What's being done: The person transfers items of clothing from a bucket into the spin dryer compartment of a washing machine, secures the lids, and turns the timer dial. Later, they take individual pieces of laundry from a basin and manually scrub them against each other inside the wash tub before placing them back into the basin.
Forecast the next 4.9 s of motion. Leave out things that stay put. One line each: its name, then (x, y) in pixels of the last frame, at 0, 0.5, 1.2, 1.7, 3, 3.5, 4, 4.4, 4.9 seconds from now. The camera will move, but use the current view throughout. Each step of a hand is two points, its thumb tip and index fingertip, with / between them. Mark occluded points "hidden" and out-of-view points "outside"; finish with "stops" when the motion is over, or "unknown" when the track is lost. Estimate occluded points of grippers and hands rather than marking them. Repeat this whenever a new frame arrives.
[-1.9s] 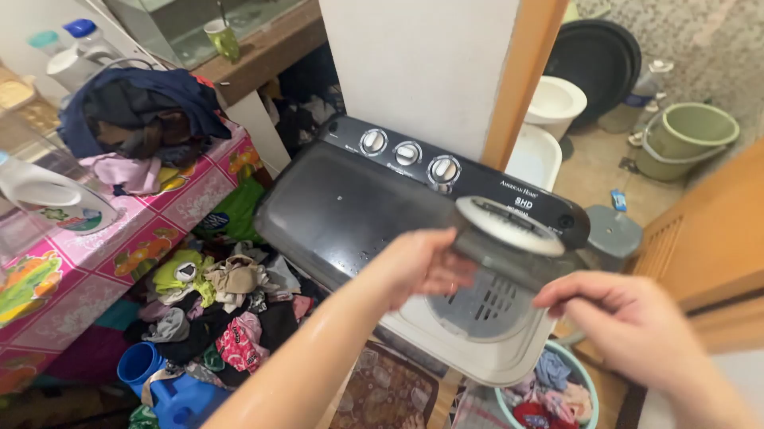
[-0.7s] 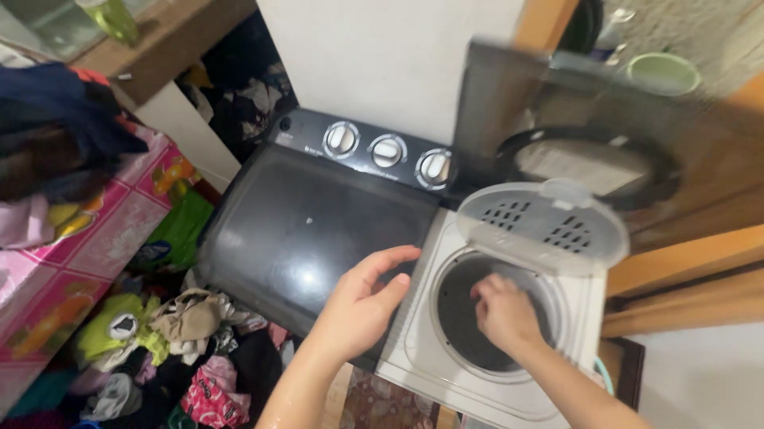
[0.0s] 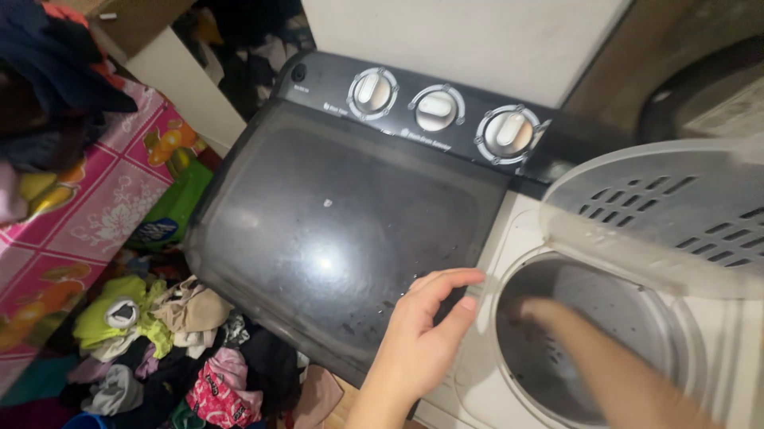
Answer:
white perforated plastic disc: hidden (595, 320) (495, 221) stops
red, lilac and blue clothes bundle: outside outside outside (638, 419) (681, 425) (560, 371) stops
pale pink and mauve clothes bundle: hidden hidden hidden hidden hidden outside (617, 426) (591, 418) outside
left hand: (472, 307)/(477, 279) (529, 322)/(591, 291) outside/(744, 403) outside (668, 412)/(642, 374) outside/(698, 415) outside/(615, 404) (554, 428)/(533, 411) outside/(645, 428)
right hand: (502, 325)/(512, 335) (611, 311)/(639, 332) outside outside/(622, 411) outside (744, 408)/(708, 380) (572, 409)/(636, 406) (589, 417)/(608, 408) outside

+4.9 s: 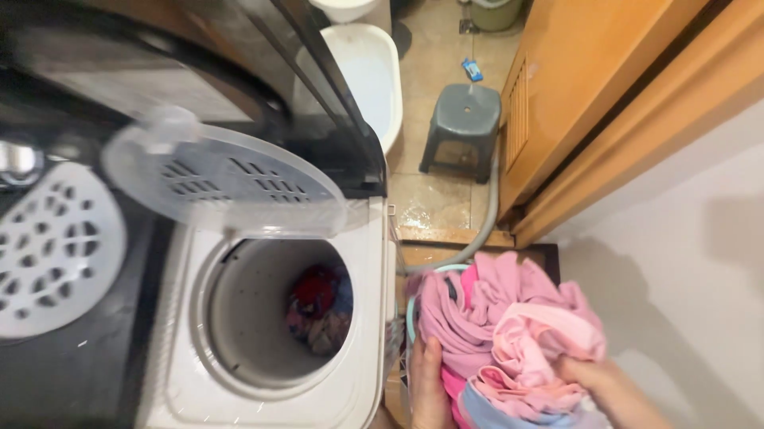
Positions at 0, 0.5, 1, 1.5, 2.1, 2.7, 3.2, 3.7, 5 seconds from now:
pale pink and mauve clothes bundle: (507, 340) (278, 287) (315, 309) (315, 309) (315, 309) (315, 309) hidden hidden hidden
blue and floral pink clothes bundle: hidden (448, 317) (448, 317) (478, 294) (475, 306) (536, 357) outside (323, 291) hidden
bright pink printed clothes bundle: hidden hidden hidden hidden hidden hidden (433, 364) (433, 364) (457, 313)
left hand: (430, 344)/(427, 318) (206, 293)/(227, 274) (433, 333)/(442, 306) (452, 313)/(441, 292) (422, 353)/(410, 340) (406, 267)/(411, 243) (50, 240)/(84, 201) (302, 286)/(311, 259) (459, 327)/(449, 297)
right hand: (564, 361)/(551, 339) (295, 301)/(307, 256) (492, 275)/(482, 285) (470, 331)/(472, 270) (481, 328)/(488, 311) (648, 277)/(623, 218) (236, 194)/(226, 101) (389, 268)/(385, 249) (458, 325)/(447, 296)

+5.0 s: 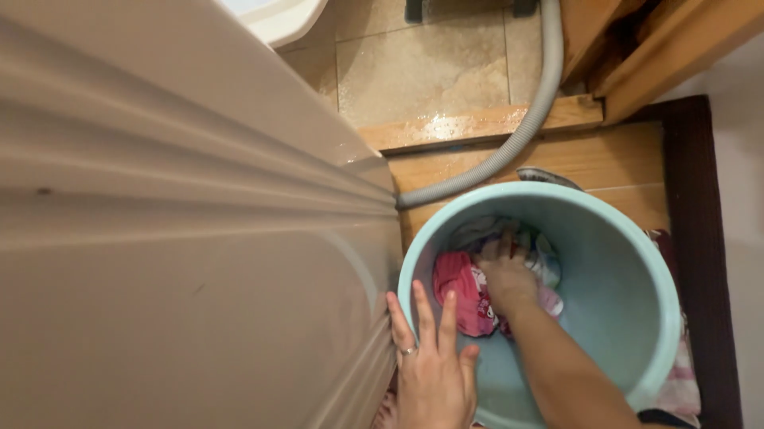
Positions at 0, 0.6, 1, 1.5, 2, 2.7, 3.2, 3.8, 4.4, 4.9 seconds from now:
white perforated plastic disc: hidden hidden hidden hidden hidden hidden outside (153, 310) (198, 333) hidden
bright pink printed clothes bundle: (489, 284) (484, 388) hidden hidden outside outside (79, 371) stops
left hand: (477, 346)/(450, 290) (445, 362)/(429, 311) outside/(226, 402) unknown
right hand: (497, 294)/(474, 250) (520, 412)/(508, 338) unknown

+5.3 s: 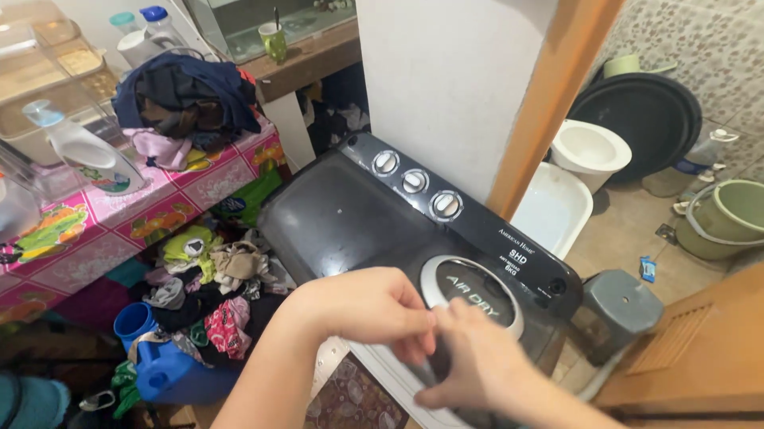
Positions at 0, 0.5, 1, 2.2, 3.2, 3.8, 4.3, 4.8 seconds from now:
dark AIR DRY lid: (472, 307) (447, 315) stops
light teal bucket: outside outside hidden hidden outside (577, 397) (620, 308) (605, 262)
silver spin timer dial: (445, 205) (445, 202) (442, 211) (432, 211) hidden (476, 201) stops
left hand: (428, 322)/(421, 347) (424, 254)/(430, 244) (408, 232)/(411, 220) (391, 231)/(397, 217) (569, 406)/(583, 413) (600, 338)/(615, 332) (602, 254)/(609, 238) (496, 281)/(505, 275)
right hand: (425, 391)/(437, 328) (451, 228)/(448, 209) (443, 216)/(448, 208) (435, 203)/(449, 213) outside outside (634, 356)/(625, 356) (618, 314)/(610, 316)

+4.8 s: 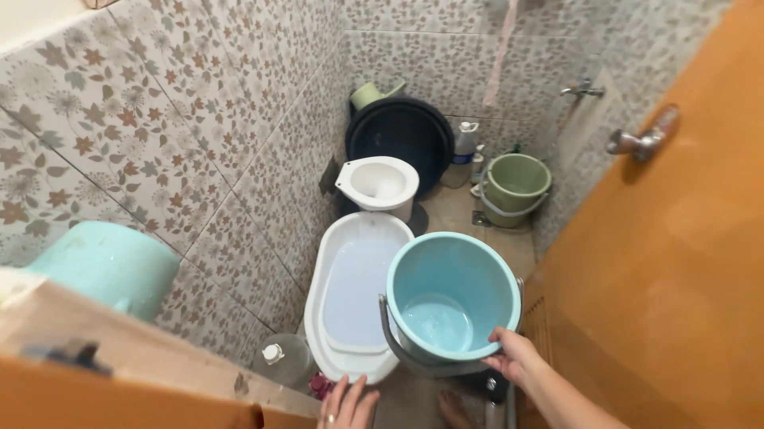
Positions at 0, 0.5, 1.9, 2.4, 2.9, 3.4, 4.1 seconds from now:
light teal bucket: (452, 298) (443, 247) (509, 221) (509, 221) hidden hidden hidden
left hand: (367, 406)/(371, 391) (396, 227)/(396, 202) (384, 264)/(399, 235) (370, 426)/(362, 373) outside outside outside
right hand: (492, 338)/(488, 338) (461, 285)/(459, 287) (466, 221)/(460, 217) (442, 282)/(427, 270) (446, 323)/(431, 318) (338, 426)/(324, 418) outside

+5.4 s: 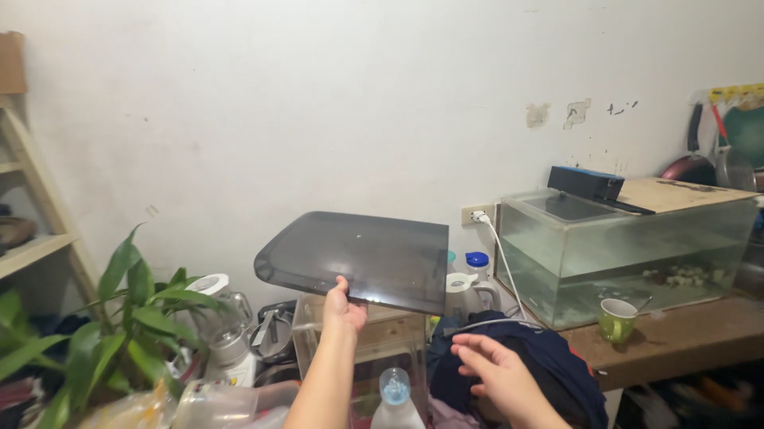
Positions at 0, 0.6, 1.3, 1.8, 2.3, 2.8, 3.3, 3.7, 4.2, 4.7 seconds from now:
plain dark wash tub lid: (358, 260) (341, 250) (365, 256) hidden hidden hidden hidden hidden hidden hidden
left hand: (339, 275)/(350, 271) (325, 270)/(304, 275) (495, 352)/(514, 334) outside outside outside outside outside outside outside
right hand: (463, 349)/(455, 343) (435, 354)/(430, 346) outside outside outside outside outside outside outside outside

